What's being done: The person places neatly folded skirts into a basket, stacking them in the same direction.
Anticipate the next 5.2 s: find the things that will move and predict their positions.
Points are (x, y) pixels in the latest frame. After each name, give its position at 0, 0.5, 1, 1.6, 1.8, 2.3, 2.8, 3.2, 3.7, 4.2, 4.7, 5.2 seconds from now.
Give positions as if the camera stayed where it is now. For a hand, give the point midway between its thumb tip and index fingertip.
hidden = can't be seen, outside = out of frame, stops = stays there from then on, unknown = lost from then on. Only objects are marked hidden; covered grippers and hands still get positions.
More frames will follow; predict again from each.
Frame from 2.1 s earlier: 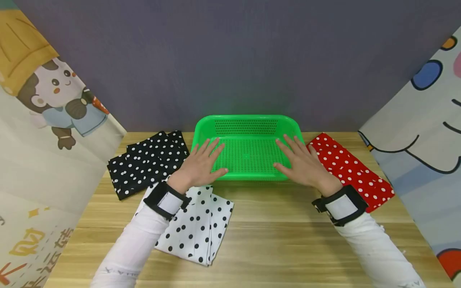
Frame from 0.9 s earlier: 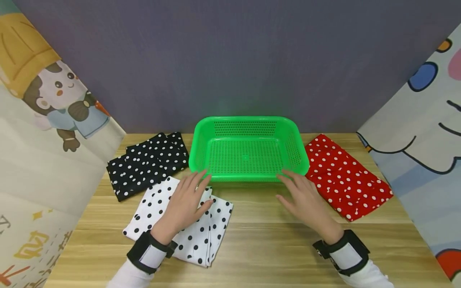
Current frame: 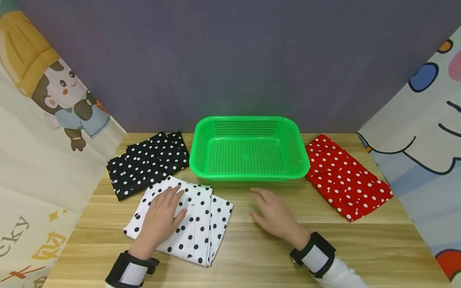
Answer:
white skirt with black polka dots: (183, 222) (183, 222) (183, 220) (189, 221) (194, 222) (209, 223) (226, 223) (235, 222) (248, 221) (252, 220) stops
left hand: (184, 202) (165, 205) (156, 212) (161, 215) (165, 218) (178, 224) (194, 228) (204, 227) (216, 226) (221, 226) (222, 219) (217, 212)
right hand: (252, 205) (230, 215) (214, 226) (220, 225) (225, 224) (240, 224) (257, 223) (268, 220) (279, 220) (284, 219) (283, 215) (293, 209)

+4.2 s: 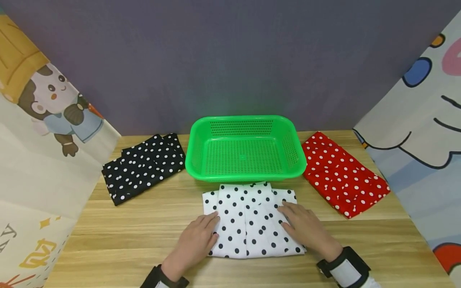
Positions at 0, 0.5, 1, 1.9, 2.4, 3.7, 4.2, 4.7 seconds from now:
white skirt with black polka dots: (251, 221) (251, 221) (251, 221) (251, 221) (251, 221) (250, 203) (248, 182) (247, 167)
left hand: (220, 228) (221, 221) (215, 214) (216, 216) (216, 216) (209, 204) (209, 180) (210, 162)
right hand: (283, 218) (282, 215) (291, 208) (290, 212) (289, 211) (292, 201) (289, 178) (287, 161)

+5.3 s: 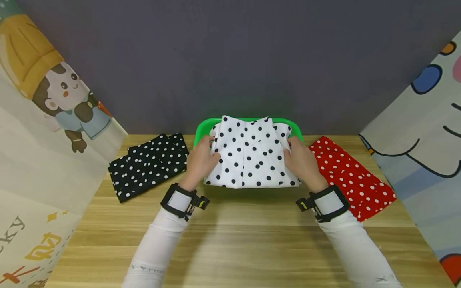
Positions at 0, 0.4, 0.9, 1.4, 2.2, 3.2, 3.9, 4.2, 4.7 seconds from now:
white skirt with black polka dots: (250, 153) (250, 145) (250, 142) (251, 146) (249, 153) (249, 157) stops
left hand: (215, 146) (217, 137) (221, 134) (220, 135) (224, 140) (227, 151) (221, 150) (223, 150) (220, 159)
right hand: (289, 146) (288, 138) (286, 133) (285, 141) (280, 149) (275, 152) (277, 148) (279, 150) (283, 159)

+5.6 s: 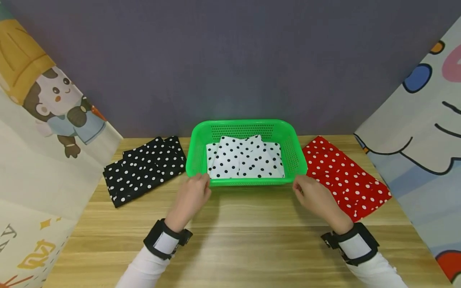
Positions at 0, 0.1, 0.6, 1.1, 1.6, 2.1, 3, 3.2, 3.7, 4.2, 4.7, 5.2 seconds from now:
red skirt with white polka dots: (344, 179) (344, 179) (344, 179) (344, 179) (344, 179) (346, 182) (348, 200) (349, 208) (347, 224) (335, 229) (313, 231) (291, 229)
left hand: (207, 189) (206, 194) (210, 203) (218, 206) (230, 211) (242, 214) (253, 217) (256, 218) (265, 221) (277, 229) (278, 236) (267, 240)
right hand: (298, 191) (301, 195) (312, 190) (320, 173) (333, 177) (336, 181) (345, 204) (346, 210) (345, 224) (332, 230) (310, 236) (290, 239)

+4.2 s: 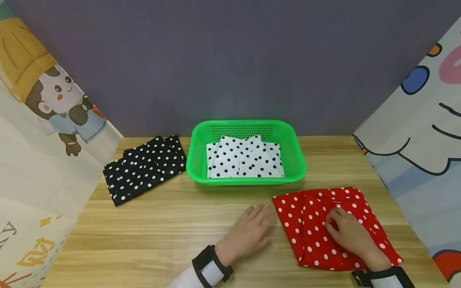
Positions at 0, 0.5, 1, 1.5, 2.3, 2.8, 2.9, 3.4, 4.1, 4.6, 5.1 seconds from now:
red skirt with white polka dots: (333, 228) (312, 229) (290, 228) (271, 226) (250, 225) (245, 225) stops
left hand: (276, 228) (277, 235) (266, 239) (248, 238) (224, 232) (219, 229) (219, 227) (214, 213) (211, 215) stops
right hand: (330, 229) (309, 235) (290, 237) (298, 223) (288, 226) (283, 224) (284, 222) (283, 209) (285, 211) stops

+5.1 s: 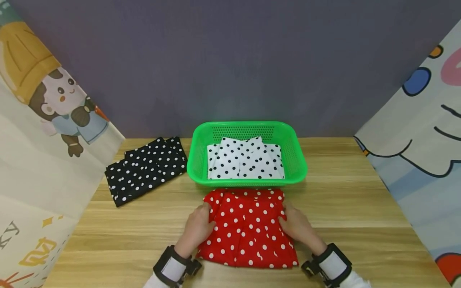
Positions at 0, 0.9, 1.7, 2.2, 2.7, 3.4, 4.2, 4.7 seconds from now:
red skirt with white polka dots: (246, 228) (249, 230) (252, 214) (251, 200) (250, 183) (251, 168) (249, 149) (248, 145)
left hand: (214, 218) (215, 223) (216, 210) (215, 194) (214, 176) (216, 158) (217, 140) (217, 139)
right hand: (284, 214) (290, 218) (294, 206) (292, 191) (291, 172) (291, 153) (287, 132) (282, 129)

